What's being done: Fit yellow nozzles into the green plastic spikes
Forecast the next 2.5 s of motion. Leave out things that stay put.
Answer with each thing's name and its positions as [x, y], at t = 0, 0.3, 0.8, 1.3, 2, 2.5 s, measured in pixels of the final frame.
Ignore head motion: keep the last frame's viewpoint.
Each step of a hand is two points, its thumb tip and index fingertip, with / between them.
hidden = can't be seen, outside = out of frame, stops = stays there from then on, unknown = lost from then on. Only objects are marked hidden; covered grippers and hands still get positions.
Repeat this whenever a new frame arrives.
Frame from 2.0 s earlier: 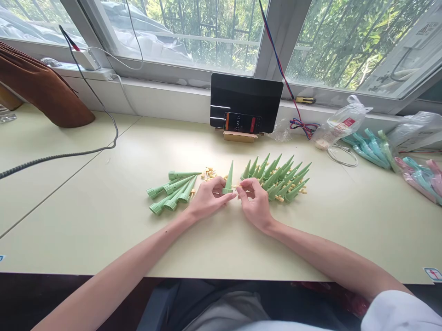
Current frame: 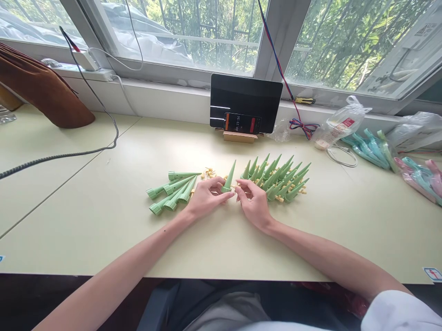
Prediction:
right hand: [237, 188]/[235, 184] [237, 187]/[235, 186] [237, 187]/[235, 190] [237, 186]/[237, 194] [237, 186]/[238, 195] [237, 186]/[239, 199]

